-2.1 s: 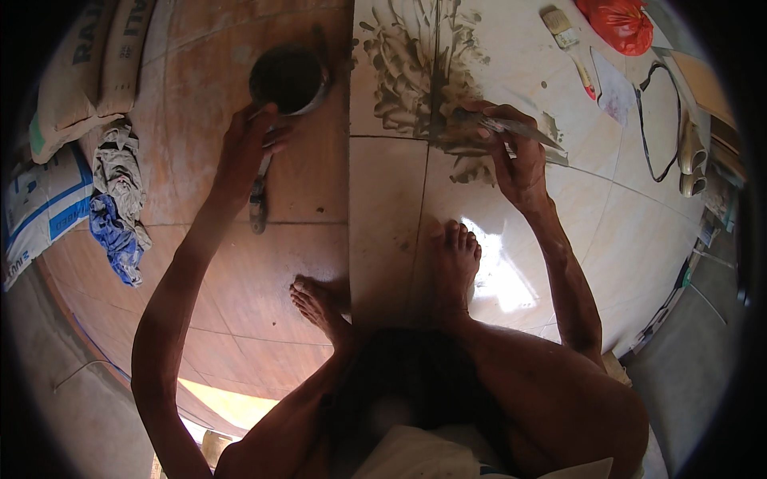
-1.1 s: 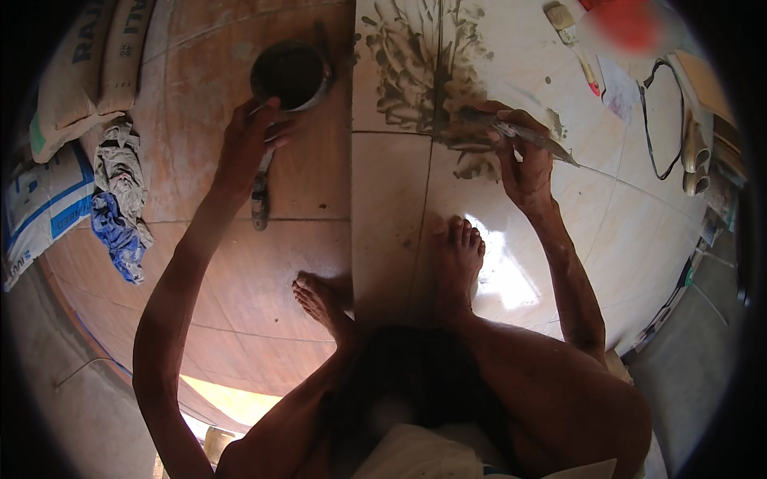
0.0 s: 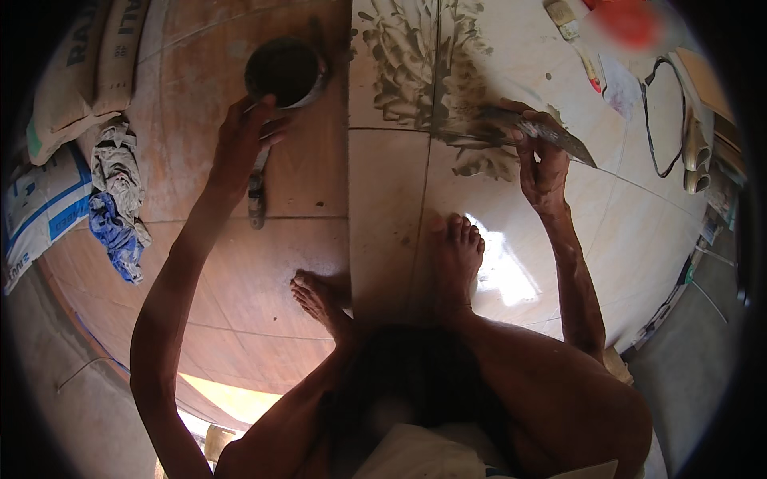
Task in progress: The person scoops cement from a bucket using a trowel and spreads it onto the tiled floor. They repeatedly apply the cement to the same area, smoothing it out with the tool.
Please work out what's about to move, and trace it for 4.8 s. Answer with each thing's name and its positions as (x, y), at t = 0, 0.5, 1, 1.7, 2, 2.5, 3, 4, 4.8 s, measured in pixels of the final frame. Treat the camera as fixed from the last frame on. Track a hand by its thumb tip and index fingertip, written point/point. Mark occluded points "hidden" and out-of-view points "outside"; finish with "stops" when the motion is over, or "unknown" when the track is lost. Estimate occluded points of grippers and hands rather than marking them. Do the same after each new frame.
small round cement can: (285, 73) (286, 72) (282, 81) (286, 95) (284, 96) (286, 94) (275, 98) (449, 91) (496, 101)
dark-handled putty knife: (536, 129) (533, 123) (496, 73) (493, 105) (514, 142) (525, 147) (543, 154) (597, 152) (577, 151)
left hand: (267, 97)/(266, 95) (269, 95)/(266, 92) (265, 102)/(270, 95) (264, 119)/(270, 115) (262, 120)/(266, 116) (261, 120)/(260, 108) (253, 130)/(261, 114) (425, 110)/(383, 54) (482, 118)/(441, 68)
right hand: (513, 131)/(521, 109) (509, 128)/(513, 103) (521, 103)/(498, 73) (523, 121)/(504, 109) (541, 165)/(532, 141) (547, 173)/(537, 153) (568, 183)/(558, 163) (613, 181)/(608, 159) (599, 185)/(597, 155)

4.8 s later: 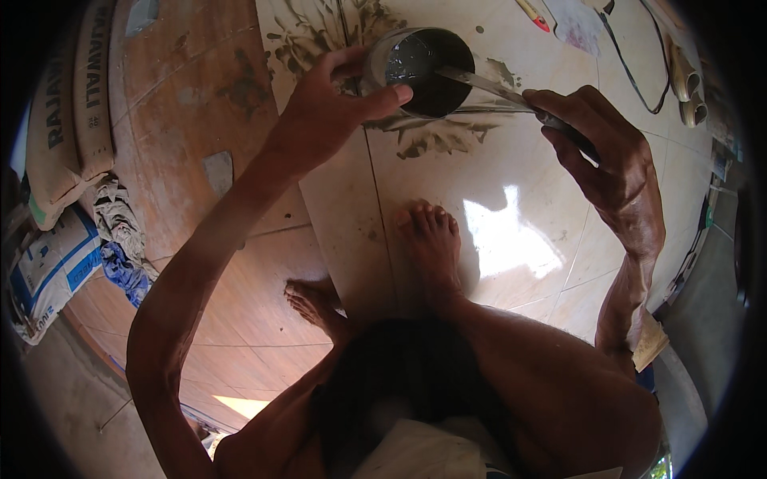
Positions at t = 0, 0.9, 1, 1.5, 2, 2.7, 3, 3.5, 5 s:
small round cement can: (419, 73) (356, 73) (373, 71) (324, 107) (285, 431) hidden outside outside outside
dark-handled putty knife: (515, 97) (389, 74) (395, 63) (351, 102) outside hidden hidden outside outside
left hand: (400, 94)/(361, 58) (342, 94)/(323, 80) (338, 92)/(327, 81) (294, 135)/(293, 105) (278, 465)/(250, 360) unknown
right hand: (555, 130)/(540, 95) (442, 96)/(404, 58) (435, 89)/(396, 49) (404, 118)/(353, 79) outside unknown

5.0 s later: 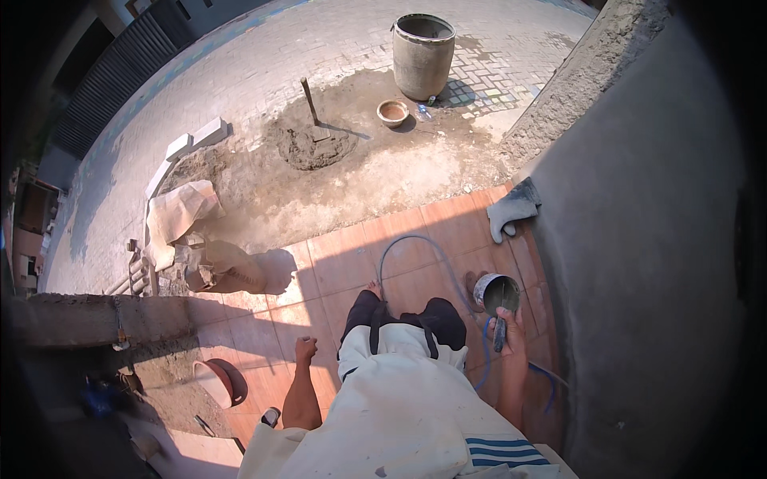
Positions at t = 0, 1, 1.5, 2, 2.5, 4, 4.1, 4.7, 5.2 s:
small round cement can: (496, 293) (495, 50) (467, 23) (428, 61) (434, 80) (430, 26) (428, 29) (406, 69) (366, 130)
dark-handled putty knife: (501, 323) (504, 62) (474, 30) (436, 63) (440, 83) (440, 20) (438, 24) (408, 58) (363, 112)
left hand: (317, 340)/(312, 337) (422, 238)/(418, 245) (404, 62)/(397, 64) (409, 42)/(404, 47) (410, 40)/(406, 45) (431, 26)/(424, 37) (430, 29)/(423, 40) (412, 68)/(404, 86) (378, 130)/(373, 149)
right hand: (500, 311)/(508, 297) (499, 53)/(503, 52) (462, 22)/(465, 22) (432, 60)/(429, 58) (435, 83)/(433, 75) (437, 20)/(425, 23) (437, 23)/(423, 24) (413, 52)/(409, 54) (367, 100)/(362, 106)

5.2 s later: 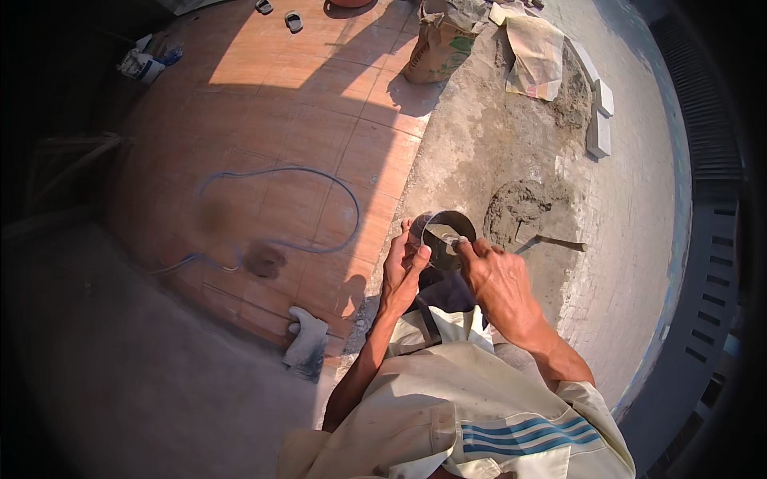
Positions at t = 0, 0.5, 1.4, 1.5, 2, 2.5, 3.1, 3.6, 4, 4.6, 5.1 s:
small round cement can: (442, 239) (347, 95) (356, 1) (359, 5) (361, 22) (371, 24) (409, 16) (388, 22) (383, 27) (384, 27) (389, 22)
dark-handled putty knife: (458, 247) (357, 73) outside (461, 9) (439, 58) (442, 43) outside (394, 24) (388, 27) (389, 27) (394, 24)
wooden-handled trowel: hidden hidden hidden hidden hidden hidden (428, 14) (428, 14) (431, 26) (434, 44) (443, 16)
left hand: (423, 250)/(416, 234) (327, 99)/(328, 104) outside/(347, 6) outside/(347, 9) (341, 4)/(346, 21) (350, 6)/(356, 23) (393, 5)/(397, 21) (371, 8)/(378, 25) (364, 12)/(372, 28) (364, 12)/(374, 26) (371, 8)/(377, 23)
right hand: (472, 266)/(468, 251) (376, 75)/(373, 68) outside (463, 7)/(466, 13) (443, 61)/(443, 63) (444, 43)/(445, 45) outside (438, 38)/(440, 40) (437, 75)/(436, 78) (430, 63)/(436, 70) (454, 43)/(456, 48)

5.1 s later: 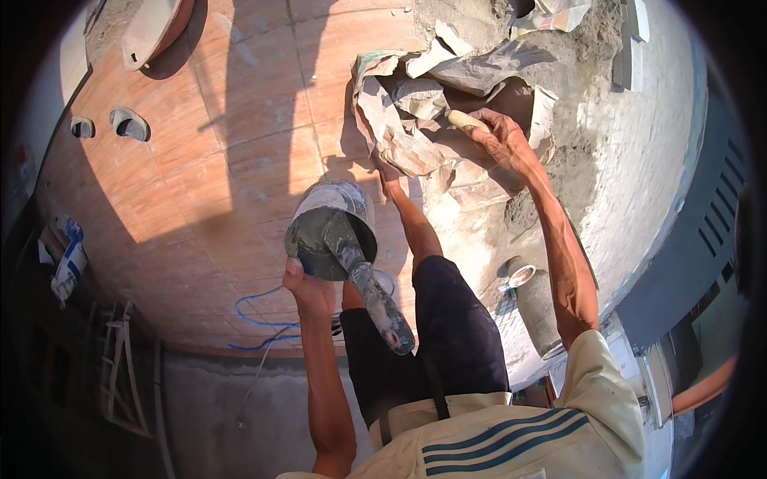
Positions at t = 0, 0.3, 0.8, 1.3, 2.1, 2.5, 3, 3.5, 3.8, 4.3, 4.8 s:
small round cement can: (332, 232) (357, 211) (391, 185) (346, 201) (182, 392) (129, 410) (93, 383) (54, 348) (43, 334) hidden hidden
dark-handled putty knife: (362, 278) (386, 254) (424, 235) (386, 254) (169, 458) (124, 453) (91, 417) (54, 385) hidden hidden hidden
wooden-handled trowel: (440, 110) (517, 157) (500, 311) (483, 167) hidden hidden hidden hidden hidden hidden hidden
left hand: (280, 259)/(301, 223) (304, 233)/(324, 196) (340, 204)/(350, 157) (292, 231)/(311, 175) (171, 409)/(173, 344) (133, 419)/(127, 384) (101, 392)/(99, 373) (63, 359)/(64, 344) (47, 342)/(48, 328) unknown
right hand: (465, 132)/(465, 128) (562, 203)/(553, 188) (545, 321)/(562, 274) (524, 189)/(529, 167) outside (143, 470)/(130, 462) (93, 424)/(89, 420) (54, 390)/(55, 389) unknown

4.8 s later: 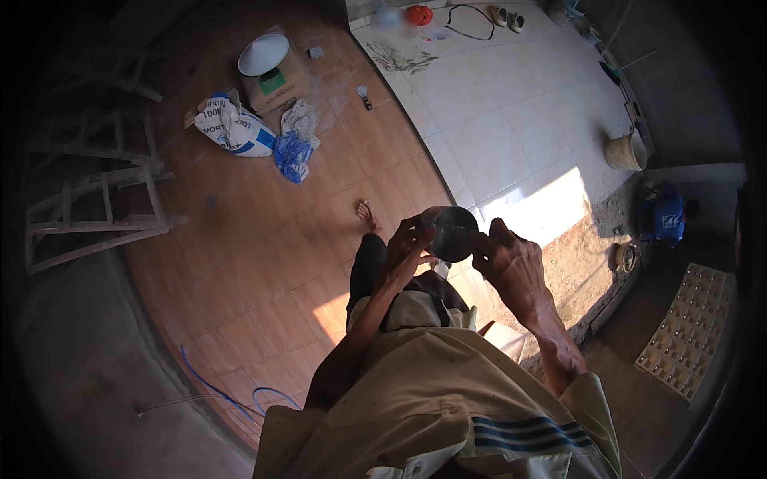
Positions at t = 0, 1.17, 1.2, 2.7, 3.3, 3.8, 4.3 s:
small round cement can: (448, 234) (431, 36) (429, 33) (404, 56) stops
dark-handled putty knife: (469, 238) hidden hidden (434, 76) (408, 47) (412, 48) (420, 48)
left hand: (430, 228)/(425, 218) (417, 31)/(411, 39) (416, 30)/(410, 38) (402, 45)/(401, 56) (399, 43)/(397, 54) (402, 46)/(398, 53) (408, 49)/(403, 52)
right hand: (476, 254)/(471, 240) (447, 12)/(433, 2) (445, 11)/(431, 2) (426, 102)/(430, 108) (413, 48)/(411, 45) (418, 50)/(413, 47) (424, 51)/(421, 48)

